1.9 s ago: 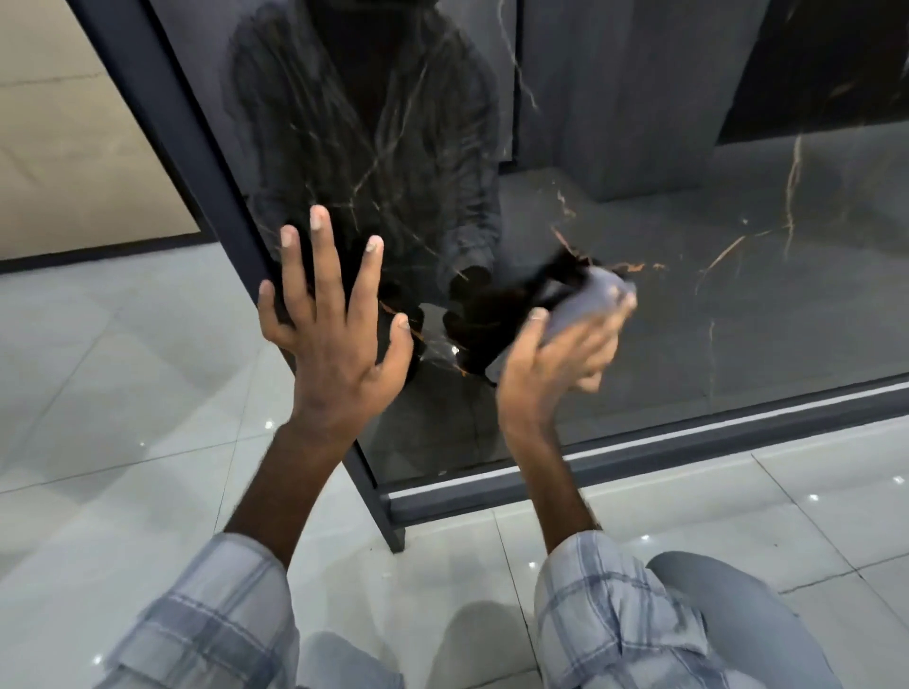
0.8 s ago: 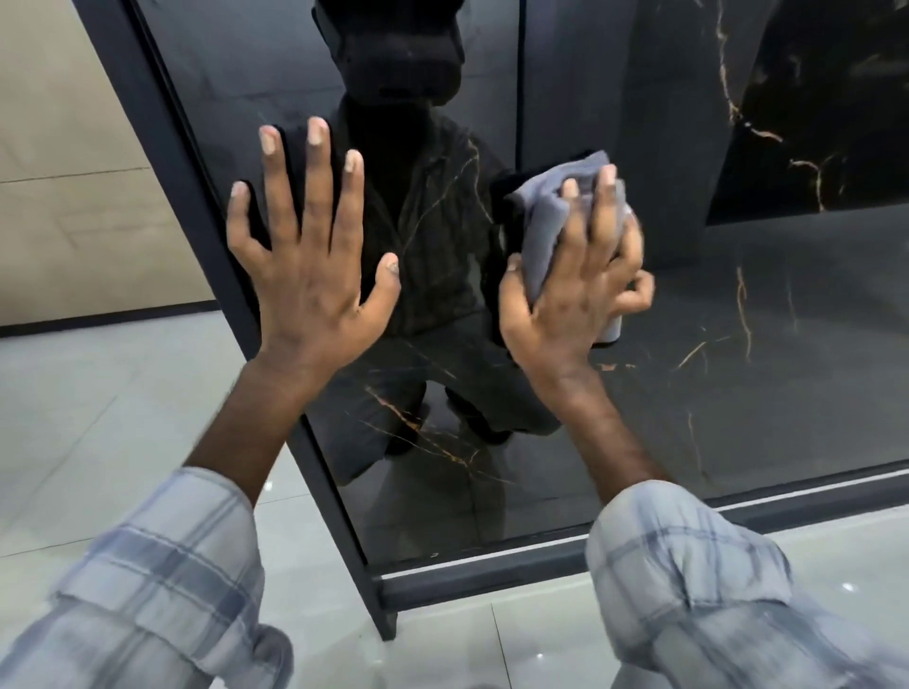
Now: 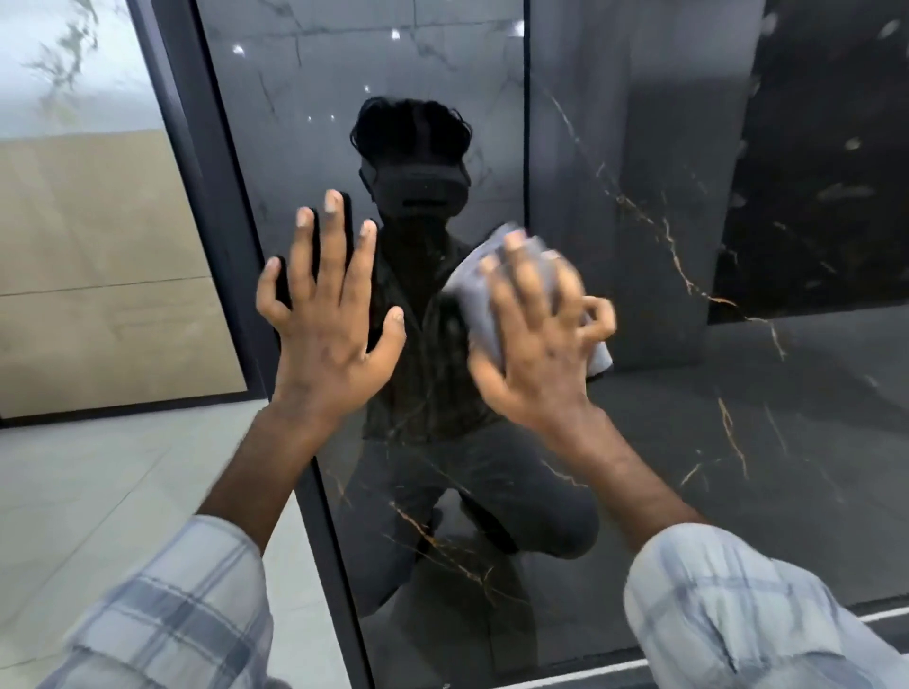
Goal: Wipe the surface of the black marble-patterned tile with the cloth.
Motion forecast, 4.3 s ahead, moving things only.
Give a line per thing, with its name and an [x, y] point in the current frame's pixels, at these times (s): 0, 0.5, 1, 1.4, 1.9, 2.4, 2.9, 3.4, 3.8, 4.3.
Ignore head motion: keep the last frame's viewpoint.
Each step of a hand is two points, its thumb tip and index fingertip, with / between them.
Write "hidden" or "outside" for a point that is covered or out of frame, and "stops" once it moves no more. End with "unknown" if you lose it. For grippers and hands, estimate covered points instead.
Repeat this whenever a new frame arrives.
gray cloth with black trim: [518, 298] [523, 214] [576, 61] [481, 63] [454, 40] [367, 65] [299, 32] [401, 180] [463, 249] [403, 219]
left hand: [388, 305]/[349, 222] [392, 313]/[362, 233] [374, 163]/[326, 49] [360, 169]/[322, 62] [275, 226]/[223, 140] [274, 265]/[219, 190] [270, 312]/[226, 241] [277, 341]/[242, 279] [279, 347]/[248, 287] [278, 348]/[246, 287]
right hand: [485, 330]/[490, 257] [510, 222]/[503, 146] [521, 71]/outside [439, 105]/[422, 12] [396, 73]/outside [334, 111]/[297, 25] [261, 108]/[218, 16] [386, 218]/[343, 160] [440, 282]/[403, 235] [376, 235]/[348, 173]

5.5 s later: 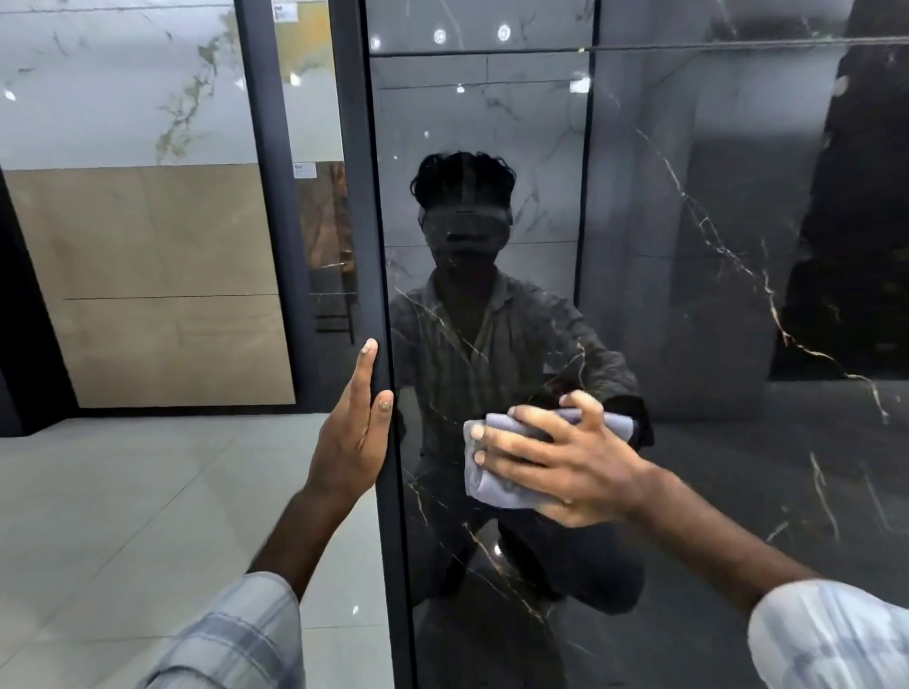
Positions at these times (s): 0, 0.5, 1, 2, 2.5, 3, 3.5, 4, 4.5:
gray cloth with black trim: [537, 455] [475, 359] [504, 372] [462, 538] [547, 638] [463, 652] [574, 557] [515, 682] [579, 679]
left hand: [388, 390]/[376, 338] [385, 404]/[375, 356] [384, 406]/[372, 355] [385, 482]/[369, 434] [388, 520]/[369, 479] [387, 540]/[370, 496] [396, 570]/[375, 528] [396, 570]/[367, 532] [400, 581]/[365, 543]
right hand: [520, 451]/[490, 419] [452, 376]/[423, 343] [496, 373]/[472, 336] [461, 533]/[431, 516] [542, 642]/[498, 618] [457, 668]/[422, 660] [577, 568]/[573, 541] [538, 673]/outside [615, 672]/outside

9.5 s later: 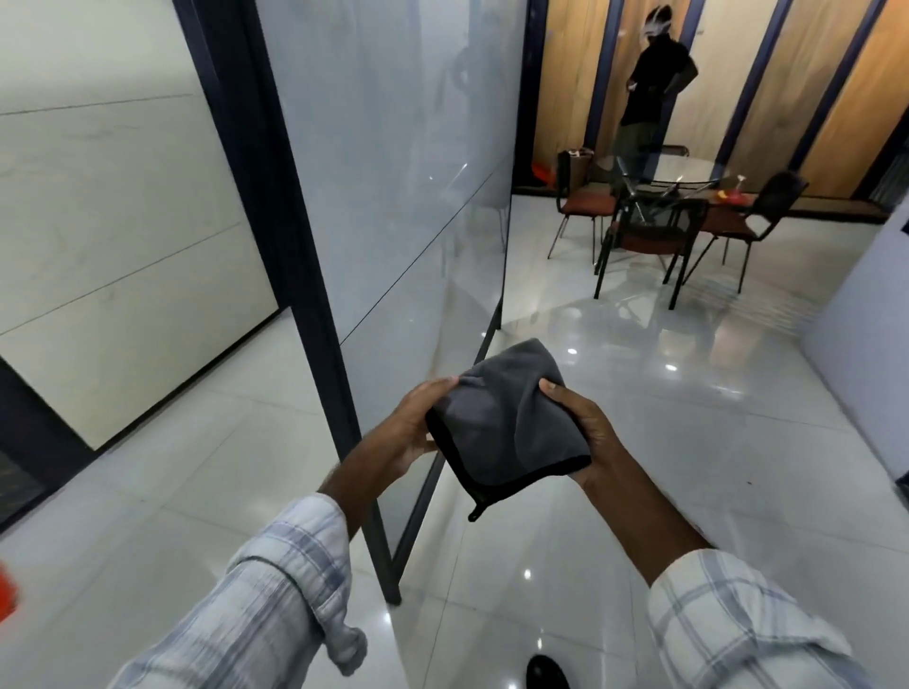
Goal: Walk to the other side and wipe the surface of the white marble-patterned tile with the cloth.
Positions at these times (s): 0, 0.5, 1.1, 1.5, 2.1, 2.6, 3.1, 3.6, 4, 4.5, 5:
gray cloth with black trim: [507, 423] [487, 332] [522, 305] [496, 272] [475, 276] [477, 291] [478, 298] [483, 277] [488, 272] [453, 190] outside
left hand: [459, 379]/[459, 383] [466, 307]/[458, 310] [496, 283]/[489, 282] [491, 265]/[484, 271] [472, 257]/[465, 268] [463, 292]/[458, 300] [470, 279]/[463, 287] [491, 249]/[469, 261] [481, 251]/[465, 254] [439, 164]/[425, 157] outside
right hand: [541, 388]/[521, 387] [500, 320]/[489, 327] [527, 289]/[509, 281] [505, 254]/[486, 236] [490, 286]/[482, 290] [490, 275]/[486, 271] [497, 289]/[496, 289] [479, 285]/[469, 274] [489, 270]/[474, 268] [448, 185]/[450, 150] outside

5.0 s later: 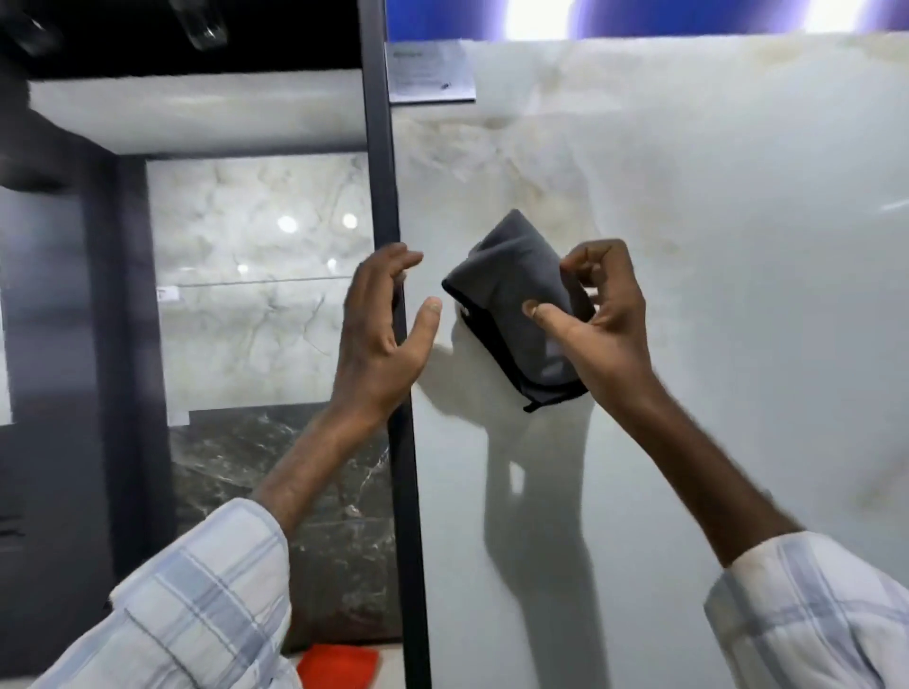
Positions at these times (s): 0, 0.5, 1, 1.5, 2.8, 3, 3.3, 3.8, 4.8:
gray cloth with black trim: [523, 310] [470, 224] [447, 251] [486, 179] [533, 117] [527, 102] [535, 138] [523, 124] [431, 203]
left hand: [431, 302]/[417, 262] [419, 266]/[399, 198] [397, 262]/[384, 200] [393, 260]/[380, 205] [395, 263]/[382, 205] [406, 266]/[385, 202] [406, 266]/[386, 204] [409, 268]/[385, 208] [399, 311]/[386, 255]
right hand: [531, 305]/[570, 274] [494, 221]/[442, 166] [412, 251]/[409, 173] [433, 170]/[448, 100] [493, 89]/[508, 27] [487, 71]/[501, 13] [494, 108]/[496, 45] [487, 94]/[503, 34] [397, 206]/[384, 140]

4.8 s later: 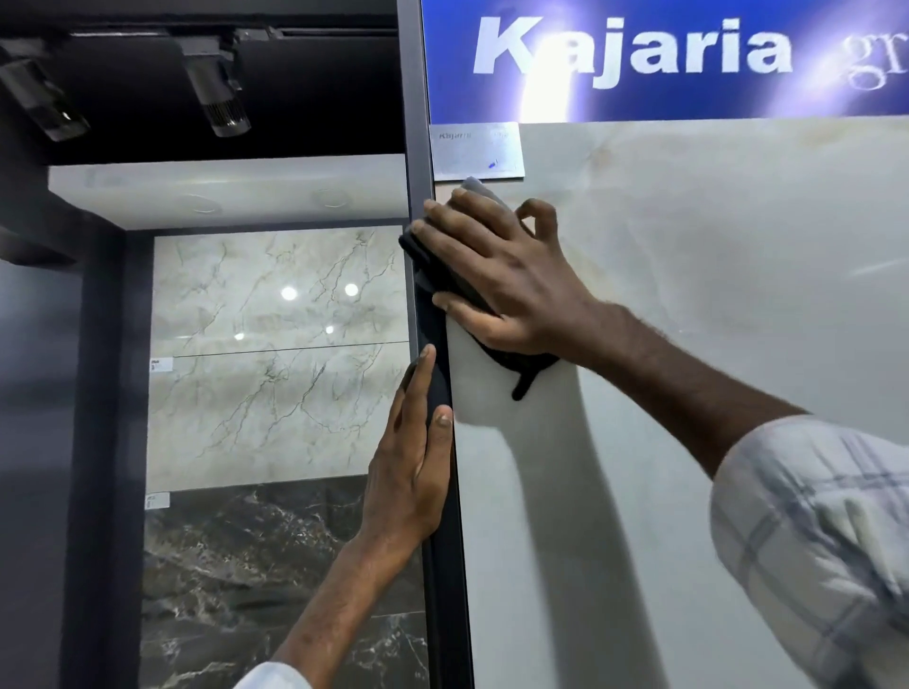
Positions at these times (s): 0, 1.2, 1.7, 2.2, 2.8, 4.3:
gray cloth with black trim: [480, 281] [528, 427] [539, 462] [552, 547] [564, 657] outside
left hand: [447, 404]/[433, 341] [440, 446]/[426, 386] [437, 454]/[424, 391] [451, 493]/[427, 420] [457, 561]/[430, 483] [488, 674]/[453, 605]
right hand: [442, 285]/[429, 216] [486, 440]/[476, 370] [508, 457]/[497, 387] [512, 552]/[517, 477] [534, 664]/[521, 589] outside

